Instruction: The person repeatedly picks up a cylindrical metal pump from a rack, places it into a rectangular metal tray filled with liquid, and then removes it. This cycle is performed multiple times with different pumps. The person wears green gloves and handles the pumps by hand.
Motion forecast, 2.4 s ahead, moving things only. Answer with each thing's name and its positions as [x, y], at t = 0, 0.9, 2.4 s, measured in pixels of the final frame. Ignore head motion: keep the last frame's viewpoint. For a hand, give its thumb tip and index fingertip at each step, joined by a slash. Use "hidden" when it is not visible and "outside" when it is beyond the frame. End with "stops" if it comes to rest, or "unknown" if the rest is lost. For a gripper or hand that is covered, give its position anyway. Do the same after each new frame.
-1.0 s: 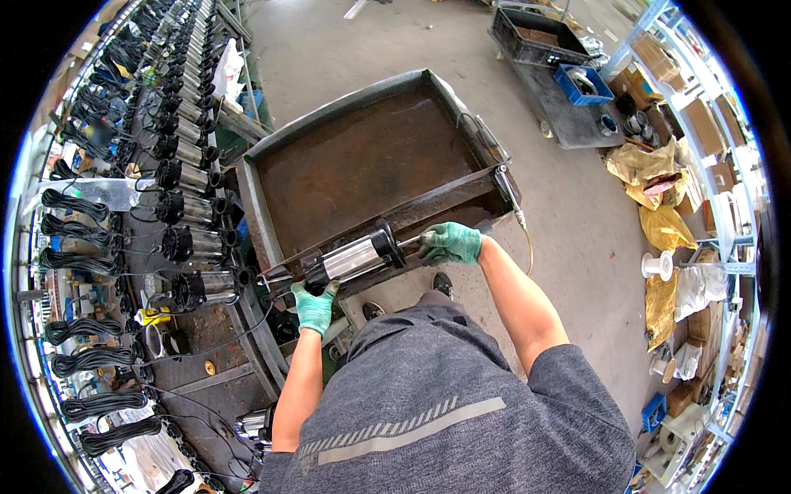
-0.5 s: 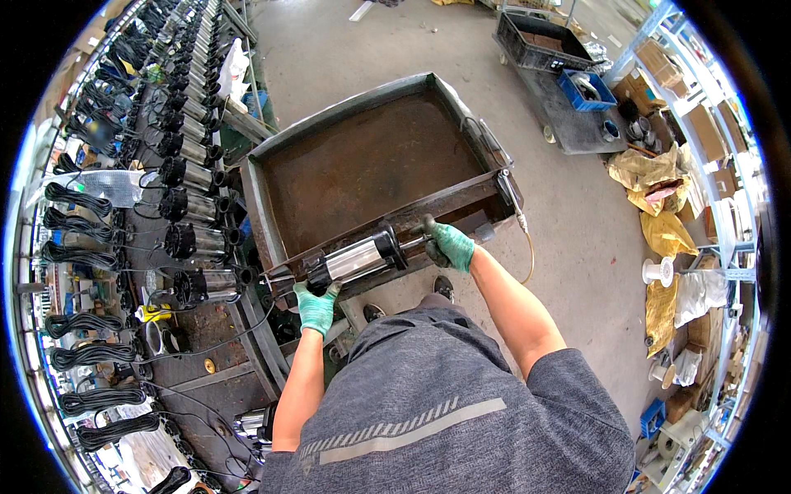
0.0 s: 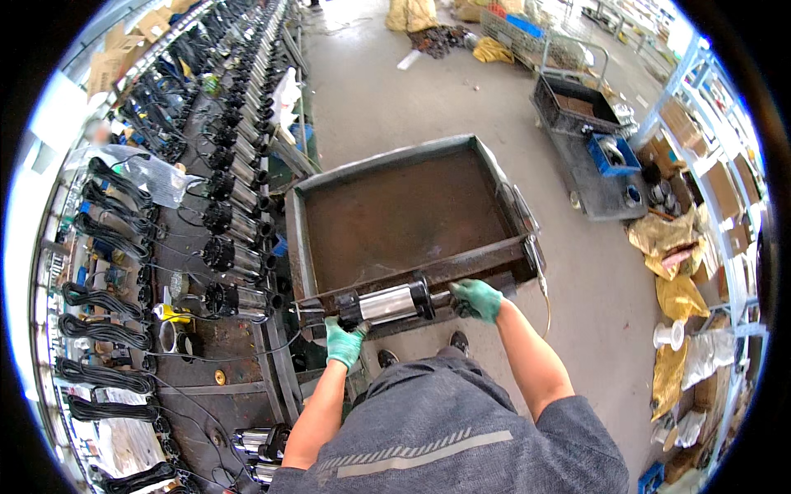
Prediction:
right hand: [451, 285]/[447, 294] [450, 292]/[447, 284] [516, 245]/[531, 238]

